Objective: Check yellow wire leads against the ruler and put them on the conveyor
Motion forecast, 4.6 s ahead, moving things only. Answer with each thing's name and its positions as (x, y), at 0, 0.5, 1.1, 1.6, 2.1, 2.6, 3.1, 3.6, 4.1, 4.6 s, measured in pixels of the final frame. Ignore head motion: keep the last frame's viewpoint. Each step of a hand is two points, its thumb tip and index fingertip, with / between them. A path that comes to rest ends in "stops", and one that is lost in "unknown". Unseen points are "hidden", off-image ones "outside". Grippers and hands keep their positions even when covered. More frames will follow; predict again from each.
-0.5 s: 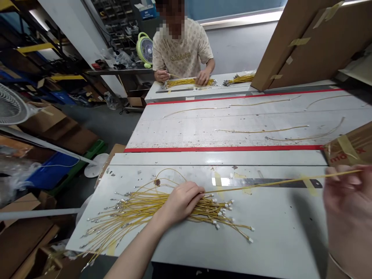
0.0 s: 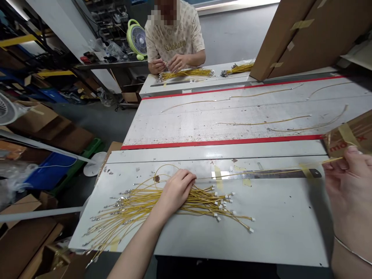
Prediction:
yellow wire lead with white connector: (259, 173) (251, 181) (245, 173) (240, 176) stops
left hand: (193, 179)/(197, 181) (205, 187)/(209, 173) (211, 193)/(215, 175) (218, 198)/(216, 174) (219, 198)/(215, 173) (219, 197)/(213, 176) (220, 198)/(213, 176) (220, 198)/(213, 176) (220, 200)/(213, 177) (218, 197)/(214, 175)
right hand: (336, 149)/(349, 164) (307, 155)/(319, 167) (313, 157)/(307, 157) (310, 168)/(311, 168) (313, 168)/(309, 167) (311, 165)/(307, 165) (225, 174)/(224, 175) (221, 175)/(223, 178) stops

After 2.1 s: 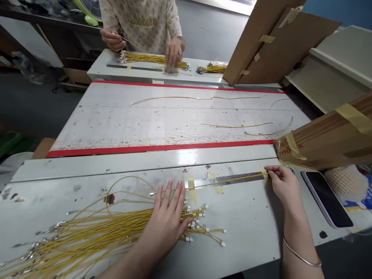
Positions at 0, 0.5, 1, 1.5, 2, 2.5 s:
right hand: (270, 171)/(266, 169) (270, 169)/(266, 168) (199, 186)/(197, 187) (195, 186)/(196, 190) stops

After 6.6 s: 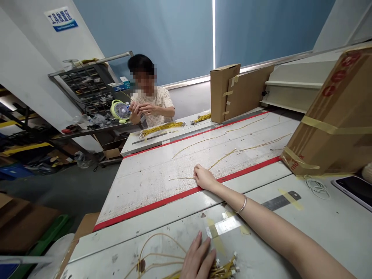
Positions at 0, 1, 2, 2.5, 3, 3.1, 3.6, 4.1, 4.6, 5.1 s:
yellow wire lead with white connector: (205, 172) (214, 168) stops
yellow wire lead with white connector: hidden hidden hidden hidden (239, 206) (238, 206) (233, 210) (234, 210) (238, 217) (234, 217)
left hand: outside/(213, 250) (199, 270)/(205, 245) (213, 278)/(212, 263) (205, 260)/(201, 258) (183, 240)/(189, 236) (182, 239)/(187, 229) (211, 263)/(207, 232) (202, 246)/(199, 218) (219, 261)/(208, 230) (217, 258)/(209, 226)
right hand: (196, 176)/(196, 178) (201, 171)/(201, 171) unknown

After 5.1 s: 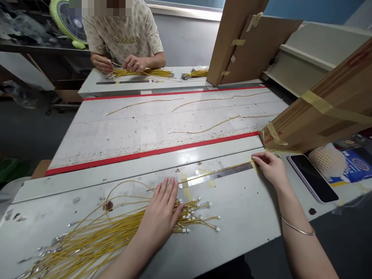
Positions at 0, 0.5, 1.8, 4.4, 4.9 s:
yellow wire lead with white connector: (203, 175) (203, 177) (206, 177) (185, 139) (195, 137)
right hand: (252, 157)/(253, 158) (253, 157)/(252, 158) (186, 180)/(187, 184) (170, 143)/(170, 143) (176, 153)/(179, 151)

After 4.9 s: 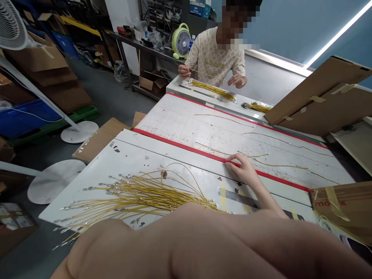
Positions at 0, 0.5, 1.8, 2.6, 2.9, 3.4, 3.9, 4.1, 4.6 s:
yellow wire lead with white connector: hidden hidden (198, 198) (211, 202) (218, 197) (263, 201) (263, 203) (263, 203) (258, 200)
right hand: (227, 162)/(229, 162) (229, 205)/(227, 208) (250, 205)/(245, 205) (270, 201)/(261, 200) (278, 197)/(272, 195) (340, 207)/(340, 207) (326, 216)/(324, 213) (323, 215)/(320, 212) (315, 212)/(314, 213)

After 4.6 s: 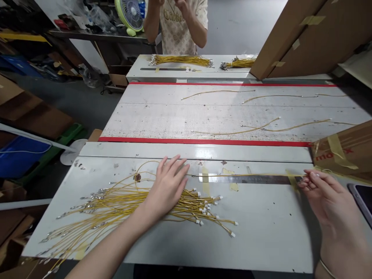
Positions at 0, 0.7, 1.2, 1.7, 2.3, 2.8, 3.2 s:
yellow wire lead with white connector: (247, 175) (236, 176) (230, 176) (229, 176) (227, 176) (220, 177) (226, 177)
left hand: (186, 178)/(192, 170) (201, 196)/(201, 173) (200, 197)/(203, 172) (201, 198)/(203, 175) (201, 199)/(203, 174) (202, 196)/(200, 175) (202, 197)/(199, 175)
right hand: (309, 176)/(310, 174) (304, 177)/(309, 174) (293, 175)/(295, 175) (299, 174)/(297, 174) (299, 174)/(292, 170) (275, 167)/(273, 167) (205, 177)/(206, 179)

